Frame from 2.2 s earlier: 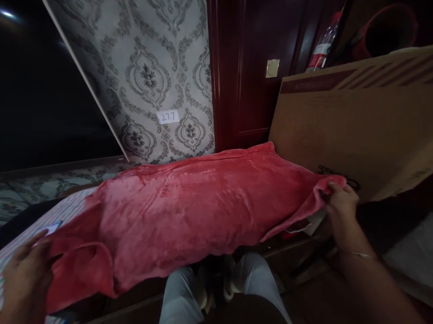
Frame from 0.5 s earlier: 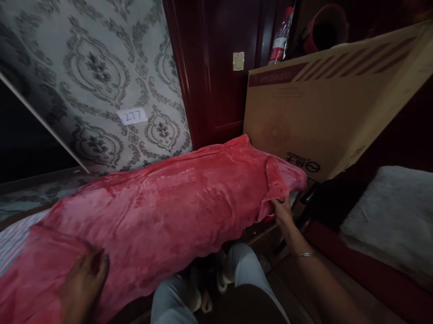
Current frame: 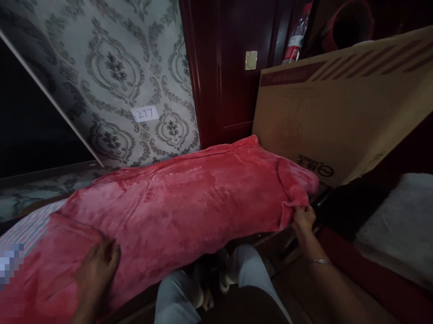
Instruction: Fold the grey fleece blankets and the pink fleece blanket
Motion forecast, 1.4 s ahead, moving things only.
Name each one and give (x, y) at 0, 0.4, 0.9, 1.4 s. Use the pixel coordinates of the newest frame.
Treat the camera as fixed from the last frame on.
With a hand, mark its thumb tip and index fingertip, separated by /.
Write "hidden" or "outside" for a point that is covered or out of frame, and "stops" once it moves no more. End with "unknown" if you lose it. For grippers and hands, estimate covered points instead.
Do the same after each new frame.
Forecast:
right hand: (294, 202)/(299, 203) (296, 194)/(305, 187) (248, 196)/(244, 194) (243, 198)/(241, 197)

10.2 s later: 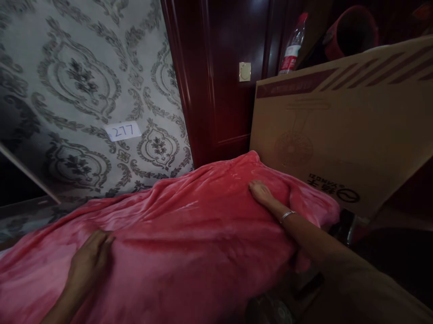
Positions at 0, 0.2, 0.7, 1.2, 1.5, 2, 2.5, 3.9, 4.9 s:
pink fleece blanket: (179, 243) (179, 245) (172, 262) (171, 282) (154, 288) (152, 277) (152, 271) (177, 253) (162, 250)
left hand: (112, 236)/(112, 243) (111, 236)/(113, 241) (78, 268)/(79, 275) (98, 280)/(99, 285) (61, 275)/(60, 285) (74, 274)/(72, 279) (77, 278)/(79, 278) (3, 156)/(18, 162) (176, 271)/(185, 261)
right hand: (251, 186)/(248, 189) (258, 179)/(255, 180) (280, 202)/(280, 203) (294, 219)/(291, 221) (281, 218)/(273, 213) (288, 235)/(280, 224) (273, 218)/(265, 211) (273, 117)/(272, 117) (302, 220)/(298, 208)

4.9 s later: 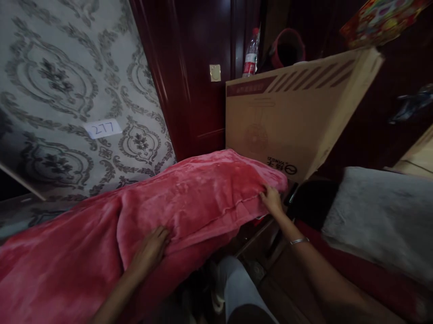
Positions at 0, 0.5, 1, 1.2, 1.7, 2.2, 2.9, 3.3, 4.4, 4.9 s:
pink fleece blanket: (152, 227) (152, 228) (153, 225) (154, 225) (152, 233) (155, 239) (148, 252) (146, 248) (153, 240) (147, 241)
left hand: (165, 239)/(172, 233) (150, 229)/(155, 225) (118, 234)/(123, 232) (128, 235)/(132, 230) (143, 230)/(150, 233) (147, 248)/(151, 250) (127, 245)/(128, 243) outside unknown
right hand: (261, 192)/(259, 184) (270, 187)/(264, 184) (267, 211)/(263, 207) (274, 202)/(271, 202) (271, 200)/(273, 204) (281, 199)/(284, 201) (286, 139)/(291, 126) (315, 94)/(327, 75) (242, 191)/(241, 188) (244, 198)/(246, 194)

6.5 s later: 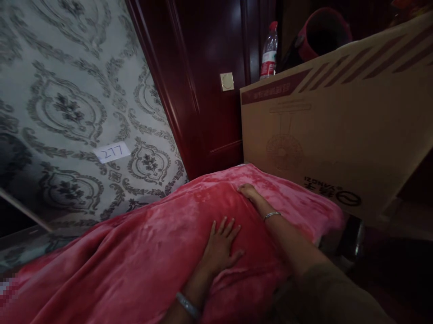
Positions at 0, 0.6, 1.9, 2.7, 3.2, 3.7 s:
pink fleece blanket: (173, 252) (179, 249) (155, 270) (145, 298) (147, 308) (155, 293)
left hand: (243, 254)/(241, 226) (244, 256)/(242, 226) (242, 251)/(244, 231) (182, 310)/(188, 274) outside/(164, 320) (173, 316)/(177, 322)
right hand: (234, 188)/(236, 191) (224, 180)/(222, 176) (263, 223)/(259, 216) (268, 235)/(270, 218) (291, 229)/(285, 221) (294, 236)/(288, 228)

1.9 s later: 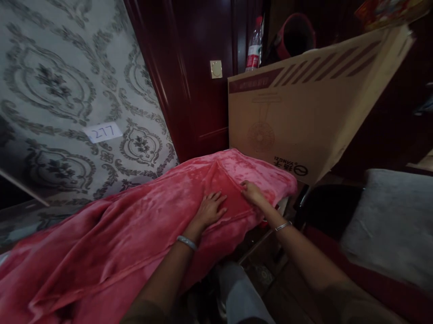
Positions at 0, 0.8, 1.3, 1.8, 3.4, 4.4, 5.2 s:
pink fleece blanket: (156, 229) (150, 246) (153, 250) (158, 243) (176, 220) (189, 212) (189, 213)
left hand: (225, 210)/(226, 198) (181, 250)/(184, 228) (162, 260)/(167, 257) (174, 253)/(177, 258) (163, 185)/(160, 190) (159, 185)/(159, 188) (159, 187)/(159, 190)
right hand: (241, 192)/(239, 187) (244, 198)/(246, 188) (260, 192)/(257, 188) (262, 198)/(259, 194) (218, 185)/(220, 177) (222, 162)/(225, 163) (221, 165)/(224, 163)

